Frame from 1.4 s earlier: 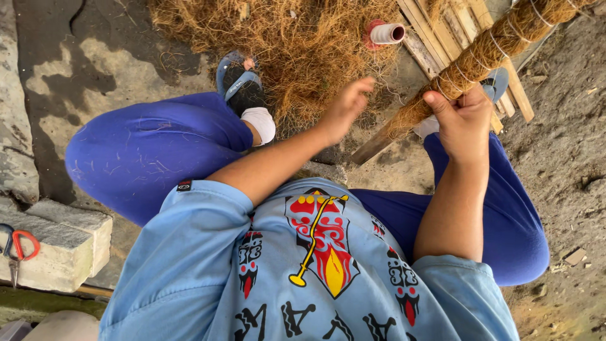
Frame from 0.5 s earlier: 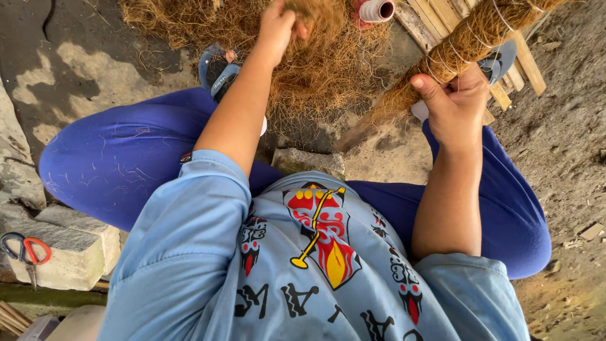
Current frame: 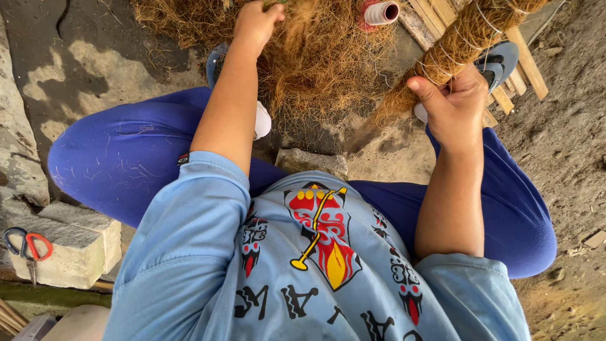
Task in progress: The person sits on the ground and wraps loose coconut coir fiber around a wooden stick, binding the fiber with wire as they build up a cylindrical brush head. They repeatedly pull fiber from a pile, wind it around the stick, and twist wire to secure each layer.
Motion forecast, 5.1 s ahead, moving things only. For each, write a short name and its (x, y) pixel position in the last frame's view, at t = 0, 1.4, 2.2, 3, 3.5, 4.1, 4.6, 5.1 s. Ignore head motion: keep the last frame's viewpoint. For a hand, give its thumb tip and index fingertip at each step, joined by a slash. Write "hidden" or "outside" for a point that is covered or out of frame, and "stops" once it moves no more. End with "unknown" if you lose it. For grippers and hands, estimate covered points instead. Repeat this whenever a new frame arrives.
coir-wrapped wooden stick: (453, 52) (440, 50) (425, 47) (442, 38) (421, 41) (497, 33) (526, 92) (522, 49)
clump of brown coir fiber: (301, 24) (323, 14) (385, 9) outside hidden hidden hidden hidden
thin white binding string: (440, 64) (424, 62) (414, 59) (428, 52) (410, 60) (464, 59) (483, 102) (475, 77)
left hand: outside/(285, 7) (319, 32)/(323, 20) (376, 37)/(376, 22) outside outside outside unknown
right hand: (410, 80)/(423, 70) (396, 84)/(406, 75) (385, 68)/(397, 50) (394, 69)/(409, 57) (372, 102)/(376, 82) (398, 106)/(406, 93) (406, 124)/(420, 115) (399, 111)/(411, 103)

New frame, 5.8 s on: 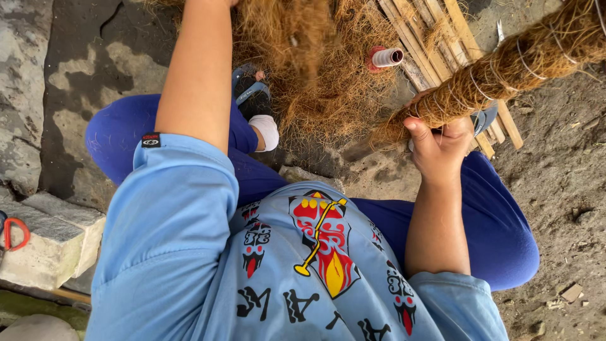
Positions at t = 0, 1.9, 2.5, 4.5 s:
coir-wrapped wooden stick: (483, 83) (475, 87) (470, 78) (461, 79)
clump of brown coir fiber: (289, 33) (309, 49) (330, 52) (282, 37)
thin white binding string: (459, 98) (453, 100) (451, 93) (443, 96)
left hand: outside (302, 15)/(262, 10) (327, 22)/(309, 8) (308, 6)/(308, 1)
right hand: (404, 121)/(416, 109) (405, 125)/(417, 114) (395, 125)/(408, 117) (390, 126)/(407, 119)

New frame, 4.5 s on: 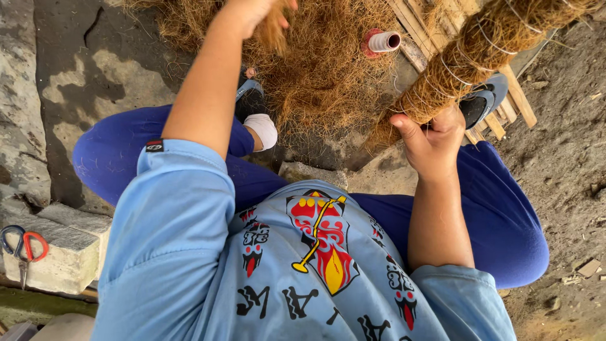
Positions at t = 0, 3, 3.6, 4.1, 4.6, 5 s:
coir-wrapped wooden stick: (464, 64) (446, 37) (449, 22) outside outside outside
clump of brown coir fiber: (273, 27) hidden (379, 20) (392, 23) (384, 28) (394, 21)
thin white binding string: (445, 83) (465, 15) (468, 2) outside outside outside
right hand: (389, 119)/(408, 109) (417, 56)/(437, 20) (411, 54)/(434, 4) outside outside outside

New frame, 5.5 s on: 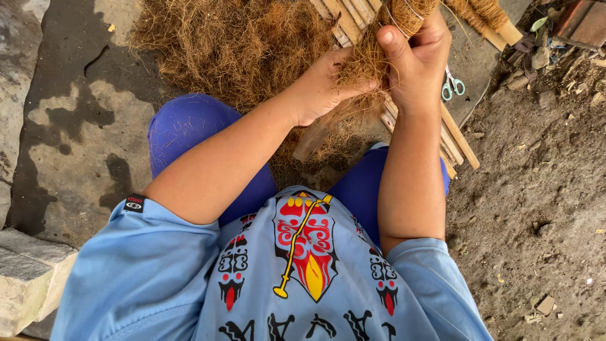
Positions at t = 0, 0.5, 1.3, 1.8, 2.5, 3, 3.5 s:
coir-wrapped wooden stick: (383, 43) (381, 49) (373, 54) (360, 55) (327, 51) (331, 52) (318, 54)
clump of brown coir fiber: (360, 71) (360, 77) (351, 87) (345, 92) (322, 85) (325, 85) (312, 88)
thin white binding string: (398, 21) (398, 25) (393, 35) (381, 41) (428, 60) (377, 44) (360, 27)
left hand: (374, 86)/(378, 61) (379, 86)/(378, 68) (355, 55)/(359, 44) (362, 76)/(366, 76) (342, 58)/(348, 61) (349, 61)/(351, 60) (327, 57)/(339, 66)
right hand: (385, 35)/(393, 6) (379, 38)/(389, 16) (358, 80)/(392, 8) (383, 97)/(393, 24) (516, 35)/(483, 61) (393, 48)/(399, 62) (377, 37)/(383, 39)

